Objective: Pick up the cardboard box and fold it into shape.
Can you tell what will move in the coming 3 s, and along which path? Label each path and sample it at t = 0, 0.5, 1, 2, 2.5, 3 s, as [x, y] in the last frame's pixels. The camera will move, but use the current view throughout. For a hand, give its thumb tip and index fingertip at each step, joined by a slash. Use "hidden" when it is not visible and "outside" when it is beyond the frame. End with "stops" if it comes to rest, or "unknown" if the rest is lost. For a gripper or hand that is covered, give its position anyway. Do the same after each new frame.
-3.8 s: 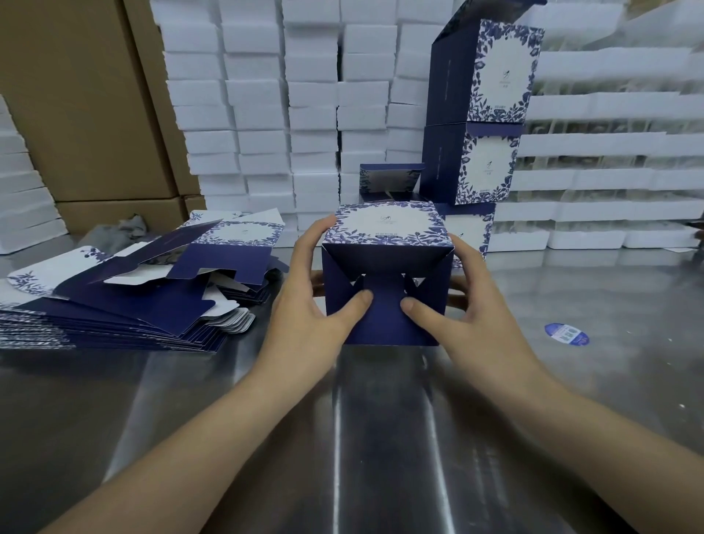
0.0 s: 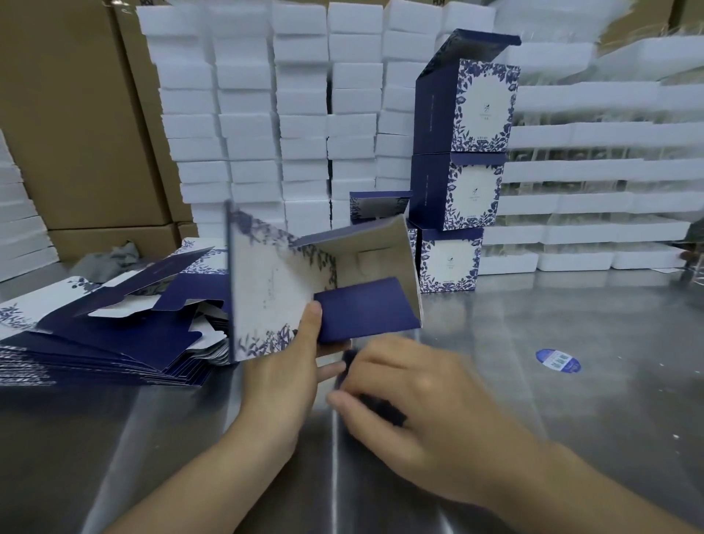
navy and white floral cardboard box: hidden [414, 285] [393, 283] [355, 287] [389, 294] [401, 288]
right hand: [334, 386]/[352, 406] [371, 314]/[362, 365] [359, 333]/[365, 372] [376, 330]/[380, 368] [388, 321]/[452, 253] [421, 277]/[450, 253]

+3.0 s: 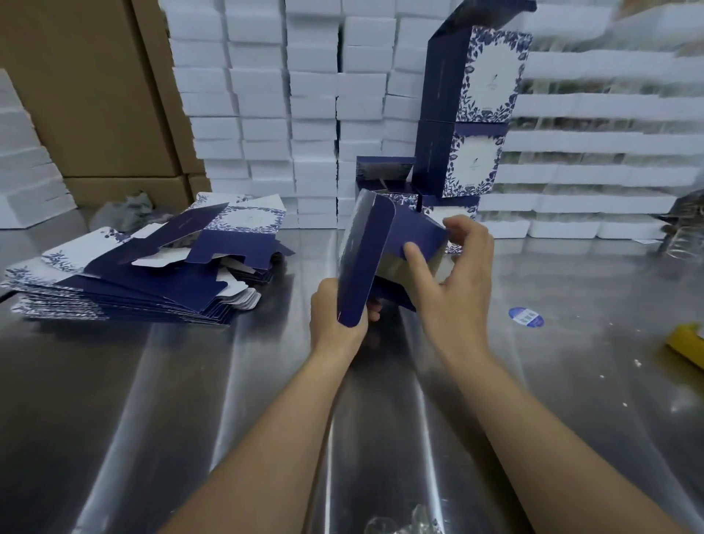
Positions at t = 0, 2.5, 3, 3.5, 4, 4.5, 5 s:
navy and white floral cardboard box: [398, 253] [401, 227] [398, 227] [394, 228] [396, 226] [407, 222] [398, 225]
left hand: [360, 277]/[371, 292] [382, 252]/[405, 263] [383, 255]/[410, 280] [368, 259]/[398, 277] [368, 262]/[398, 275] [377, 262]/[407, 286] [376, 259]/[405, 286]

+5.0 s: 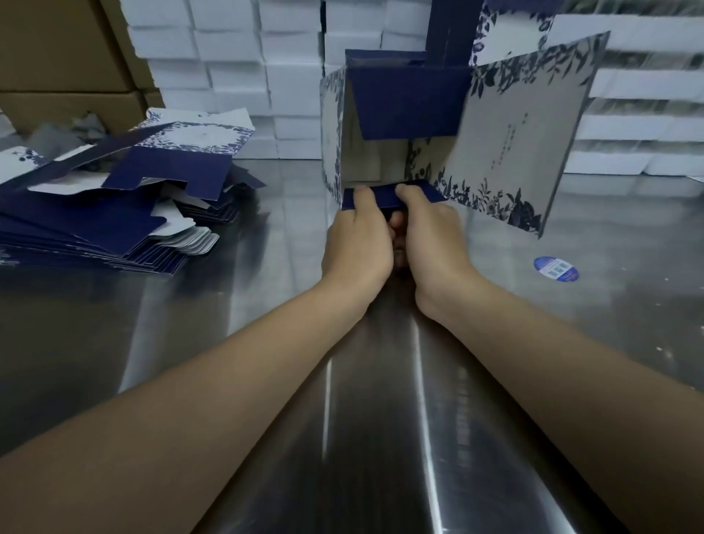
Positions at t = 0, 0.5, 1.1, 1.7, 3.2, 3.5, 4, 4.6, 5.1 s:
navy and white floral cardboard box: [396, 137] [393, 135] [388, 138] [405, 138] [401, 141] [402, 139] [357, 138] [345, 136] [397, 142]
left hand: [363, 188]/[403, 225] [358, 190]/[396, 218] [359, 186]/[397, 215] [349, 192]/[385, 202] [351, 196]/[385, 202] [351, 189]/[383, 200] [328, 196]/[351, 197] [341, 190]/[332, 196] [336, 141]/[359, 146]
right hand: [397, 193]/[392, 220] [401, 182]/[397, 225] [402, 185]/[395, 224] [410, 185]/[394, 222] [410, 185]/[394, 223] [412, 194]/[407, 218] [393, 222]/[389, 225] [407, 218]/[419, 126] [409, 178]/[428, 154]

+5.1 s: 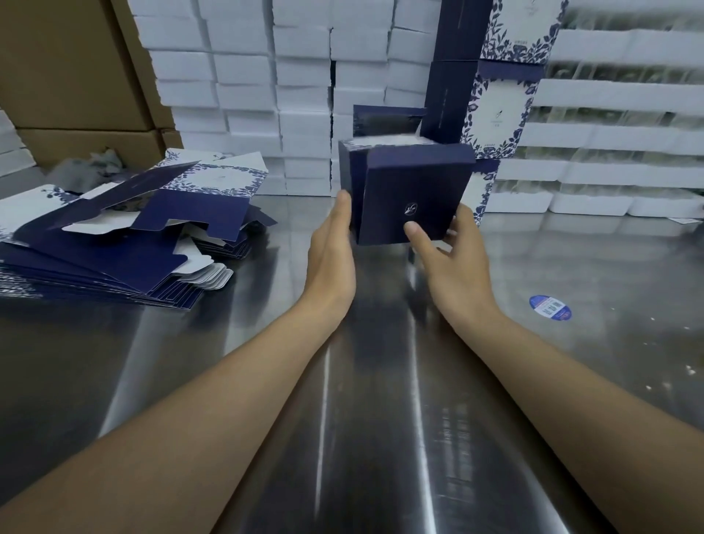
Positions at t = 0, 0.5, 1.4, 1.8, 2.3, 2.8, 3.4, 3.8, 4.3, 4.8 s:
navy and white floral cardboard box: [401, 192] [387, 200] [394, 232] [391, 227] [390, 226] [382, 218] [384, 220] [387, 219] [386, 221] [362, 200]
left hand: [348, 192]/[366, 193] [347, 185]/[341, 186] [369, 205]/[373, 196] [348, 196]/[353, 191] [365, 247]/[367, 184] [385, 217]/[392, 216] [374, 214]/[379, 222] [366, 227]/[364, 194] [353, 213]/[342, 179] [321, 191]/[311, 146]
right hand: [412, 223]/[429, 201] [403, 219]/[422, 179] [427, 210]/[423, 199] [435, 206]/[430, 198] [407, 257]/[421, 188] [403, 226]/[395, 219] [429, 224]/[417, 219] [424, 219]/[429, 199] [438, 231]/[435, 191] [402, 240]/[406, 196]

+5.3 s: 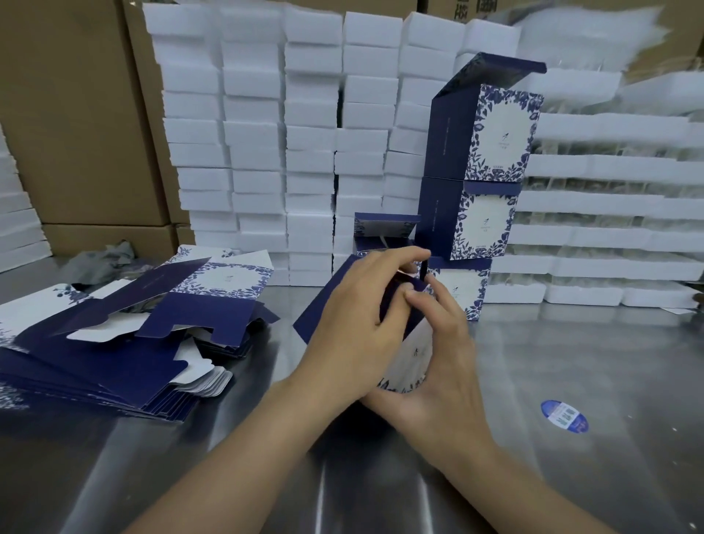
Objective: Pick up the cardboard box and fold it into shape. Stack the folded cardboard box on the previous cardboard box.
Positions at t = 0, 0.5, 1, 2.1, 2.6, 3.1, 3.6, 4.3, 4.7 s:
navy and white floral cardboard box: [372, 322] [379, 316] [369, 276] [420, 205] [416, 208] [416, 189] stops
navy and white floral cardboard box blank: [185, 295] [185, 295] [185, 295] [185, 295] [185, 295] [185, 295] [153, 298] [408, 316] [394, 308]
left hand: [399, 286]/[425, 256] [381, 327]/[374, 291] [383, 333]/[346, 271] [458, 234]/[396, 164] [438, 248]/[390, 174] [385, 259]/[374, 202] [202, 275]/[197, 289] [306, 360]/[327, 350] [303, 347]/[307, 301]
right hand: [355, 379]/[410, 289] [392, 347]/[419, 288] [407, 344]/[427, 288] [398, 359]/[408, 295] [405, 357]/[416, 296] [398, 350]/[411, 304] [397, 360]/[400, 318] [512, 355]/[474, 358] [474, 340]/[471, 315]

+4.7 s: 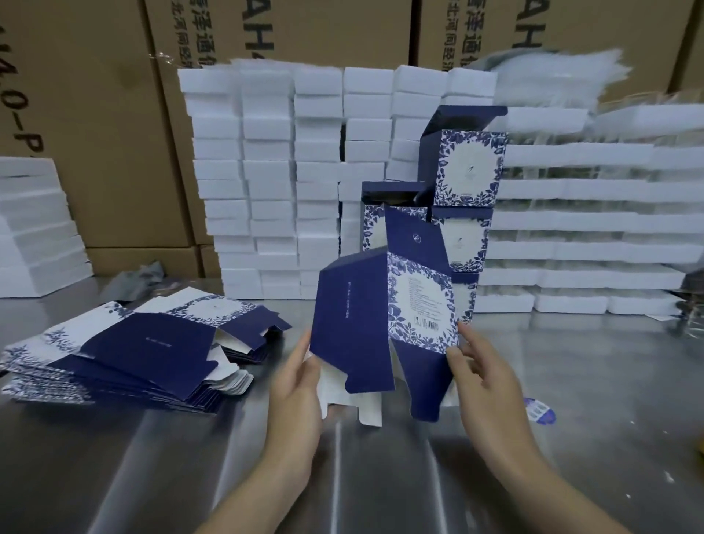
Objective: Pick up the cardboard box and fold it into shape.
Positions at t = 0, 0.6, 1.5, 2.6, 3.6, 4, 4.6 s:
navy and white floral cardboard box blank: [385, 319] [416, 320] [389, 326] [376, 307] [373, 370] [361, 338] [370, 331]
left hand: [311, 352]/[314, 316] [379, 379]/[395, 347] [330, 327]/[334, 312] [305, 306]/[340, 299] [318, 332]/[332, 342] [282, 308]/[289, 284] [327, 335]/[315, 281]
right hand: [450, 346]/[450, 325] [392, 417]/[389, 334] [455, 336]/[427, 331] [451, 321]/[434, 285] [435, 374]/[428, 321] [448, 357]/[429, 315] [421, 365]/[454, 290]

